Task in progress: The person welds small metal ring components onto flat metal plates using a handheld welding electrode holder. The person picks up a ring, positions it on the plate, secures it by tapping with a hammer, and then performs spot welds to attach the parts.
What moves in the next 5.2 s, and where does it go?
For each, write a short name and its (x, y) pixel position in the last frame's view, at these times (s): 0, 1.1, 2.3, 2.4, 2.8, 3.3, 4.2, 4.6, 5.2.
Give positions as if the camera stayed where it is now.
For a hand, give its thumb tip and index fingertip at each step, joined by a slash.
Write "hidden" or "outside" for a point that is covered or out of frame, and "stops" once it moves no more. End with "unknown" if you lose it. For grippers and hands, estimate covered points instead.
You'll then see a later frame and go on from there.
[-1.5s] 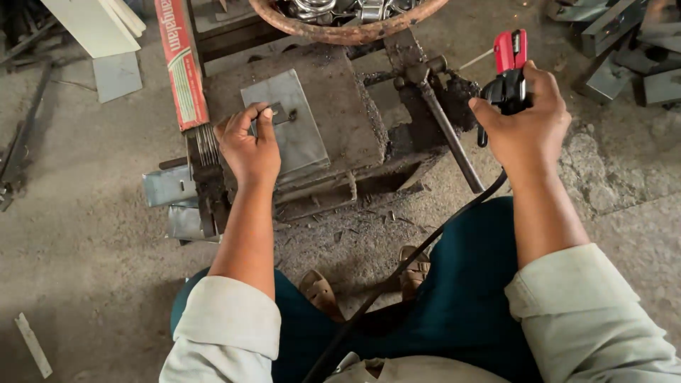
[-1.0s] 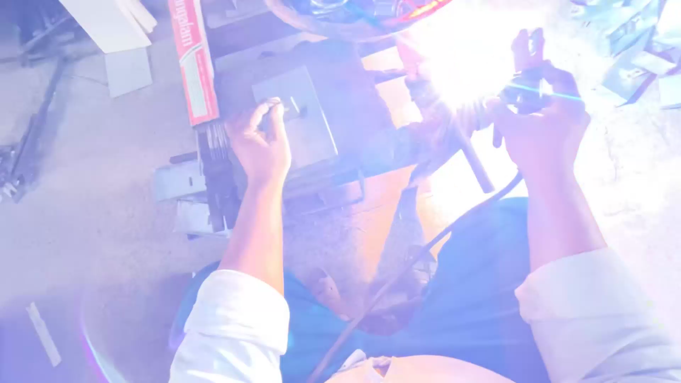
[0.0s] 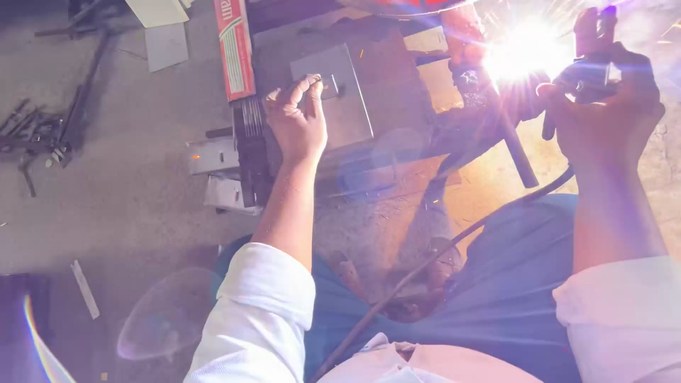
red and black electrode holder: (591, 66) (423, 149) (421, 150) (421, 150) (421, 148) (426, 144) (421, 145) (419, 145) (473, 115)
left hand: (318, 85)/(316, 79) (325, 85)/(320, 78) (322, 84)/(323, 78) (322, 82)/(324, 78) (322, 83)/(320, 77) (325, 84)/(320, 78) (322, 86)/(319, 80) (323, 85)/(320, 78) (299, 110)/(270, 99)
right hand: (555, 87)/(610, 46) (400, 180)/(422, 147) (399, 180)/(417, 142) (400, 181)/(411, 157) (398, 180)/(418, 143) (400, 175)/(421, 141) (396, 176)/(414, 132) (394, 176)/(411, 142) (437, 143)/(465, 111)

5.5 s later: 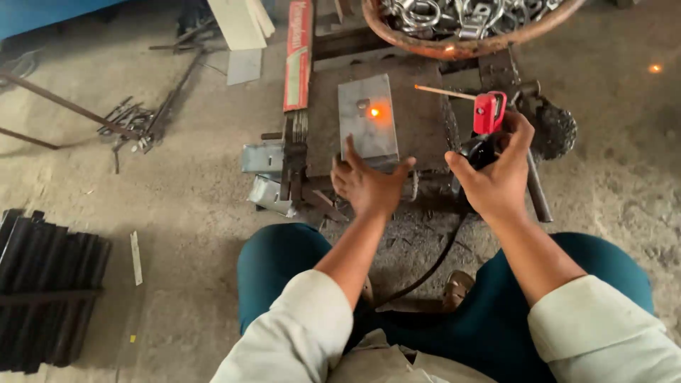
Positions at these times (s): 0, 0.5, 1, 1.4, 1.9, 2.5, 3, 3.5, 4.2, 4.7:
red and black electrode holder: (485, 133) (511, 131) (512, 139) (523, 146) (533, 162) (492, 156) (462, 158) stops
slotted metal tray plate: (367, 119) (355, 117) (374, 127) (365, 129) (359, 124) (379, 144) (390, 134) (394, 131) stops
steel ring with hinged tab: (364, 107) (356, 129) (368, 148) (364, 150) (358, 145) (379, 140) (385, 131) hidden hidden hidden
left hand: (408, 162)/(345, 137) (309, 162)/(357, 141) (329, 173)/(394, 172) (326, 180)/(388, 164) (319, 175)/(378, 156) (343, 185)/(336, 118) (350, 175)/(339, 115) (352, 172)/(343, 112) stops
right hand: (453, 156)/(502, 115) (473, 149)/(530, 117) (479, 155)/(530, 119) (500, 146)/(533, 126) (524, 157)/(541, 151) (465, 170)/(508, 139) (439, 176)/(475, 138) stops

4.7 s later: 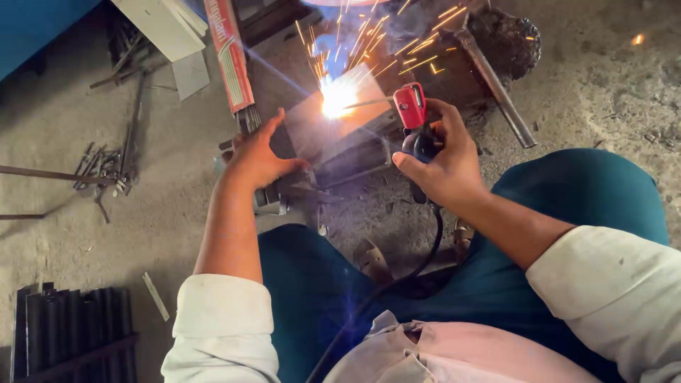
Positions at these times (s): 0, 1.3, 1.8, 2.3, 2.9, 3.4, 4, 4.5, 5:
red and black electrode holder: (415, 130) (303, 216) (303, 205) (303, 200) (302, 203) stops
slotted metal tray plate: (336, 112) (299, 128) stops
left hand: (309, 171)/(279, 108) (409, 282)/(405, 257) (406, 278)/(408, 240) (406, 275)/(406, 239) (400, 275)/(405, 231) (406, 275)/(408, 239) (405, 275)/(406, 232) (397, 279)/(398, 255) (400, 277)/(402, 236)
right hand: (398, 157)/(421, 104) (311, 230)/(294, 198) (310, 218)/(291, 187) (313, 214)/(295, 187) (309, 217)/(289, 188) (309, 220)/(287, 190) (310, 213)/(289, 186) (304, 218)/(282, 191) (306, 215)/(283, 188)

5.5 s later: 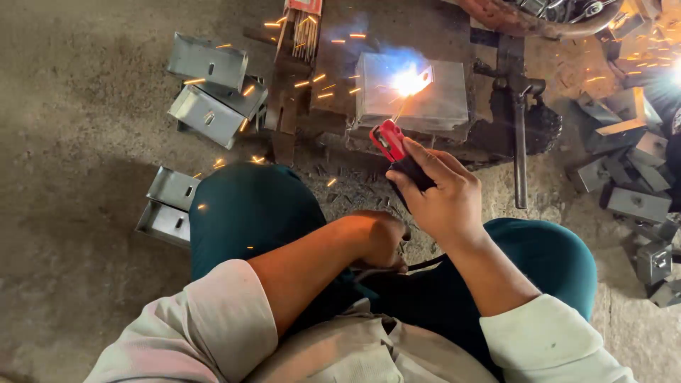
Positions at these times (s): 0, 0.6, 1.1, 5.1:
red and black electrode holder: (400, 160) (611, 161) (523, 325) hidden
steel ring with hinged tab: (425, 78) (425, 78) (409, 93) hidden
slotted metal tray plate: (165, 222) (165, 222) hidden (90, 140)
left hand: (404, 273)/(405, 236) (406, 226)/(409, 198) (354, 129)/(375, 41) outside
right hand: (391, 175)/(407, 138) (648, 159)/(649, 137) (524, 323)/(517, 311) (487, 167)/(497, 167)

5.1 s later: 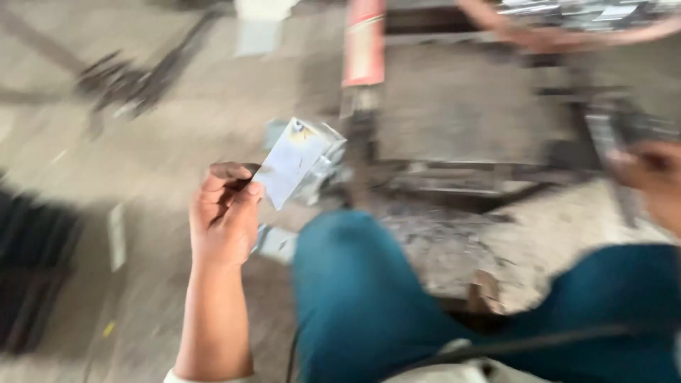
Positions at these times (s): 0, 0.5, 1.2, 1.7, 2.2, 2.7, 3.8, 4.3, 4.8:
slotted metal tray plate: (292, 162) (522, 151) hidden hidden (507, 170) stops
steel ring with hinged tab: hidden hidden hidden outside (662, 90) (539, 145) (504, 128) stops
left hand: (255, 184)/(246, 174) (495, 211)/(508, 201) outside/(677, 30) outside/(670, 52) (657, 50)/(662, 60) (523, 108)/(528, 114) (506, 97)/(501, 98) (515, 102)/(509, 97) (511, 101)/(508, 98)
right hand: (621, 163)/(636, 163) (581, 188)/(581, 181) (591, 191)/(592, 177) (595, 187)/(593, 176) outside/(665, 142) (579, 182)/(574, 168) (659, 152)/(680, 150) (658, 171)/outside outside

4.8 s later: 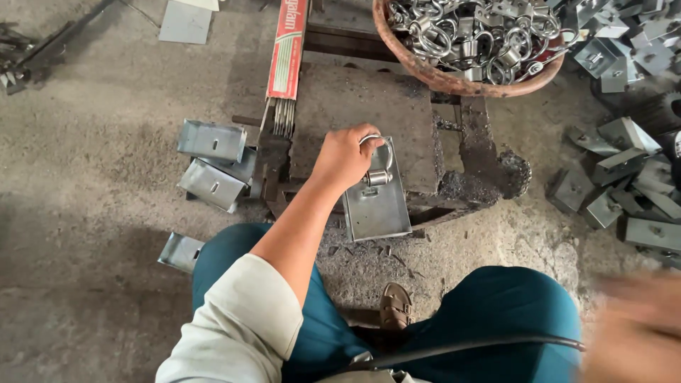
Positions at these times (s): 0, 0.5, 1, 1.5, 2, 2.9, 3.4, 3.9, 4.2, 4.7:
red and black electrode holder: hidden hidden hidden hidden hidden hidden (552, 193) (487, 215) (521, 199) (464, 216)
slotted metal tray plate: (376, 194) (376, 194) (376, 194) (371, 150) (380, 151) stops
steel ring with hinged tab: (377, 163) (372, 170) (373, 174) (376, 144) (373, 149) (378, 141) stops
metal-handled hammer: (547, 189) (672, 282) (451, 214) (552, 204) (568, 228) stops
left hand: (378, 139)/(376, 136) (374, 150)/(371, 138) (368, 152)/(362, 146) (375, 215)/(372, 191) (368, 149)/(371, 144) (369, 139)/(374, 131) (365, 137)/(370, 131) (367, 135)/(369, 130) stops
right hand: (501, 257)/(514, 245) (599, 271)/(578, 285) (447, 267)/(458, 238) (505, 218)/(509, 191) (543, 233)/(556, 217) unknown

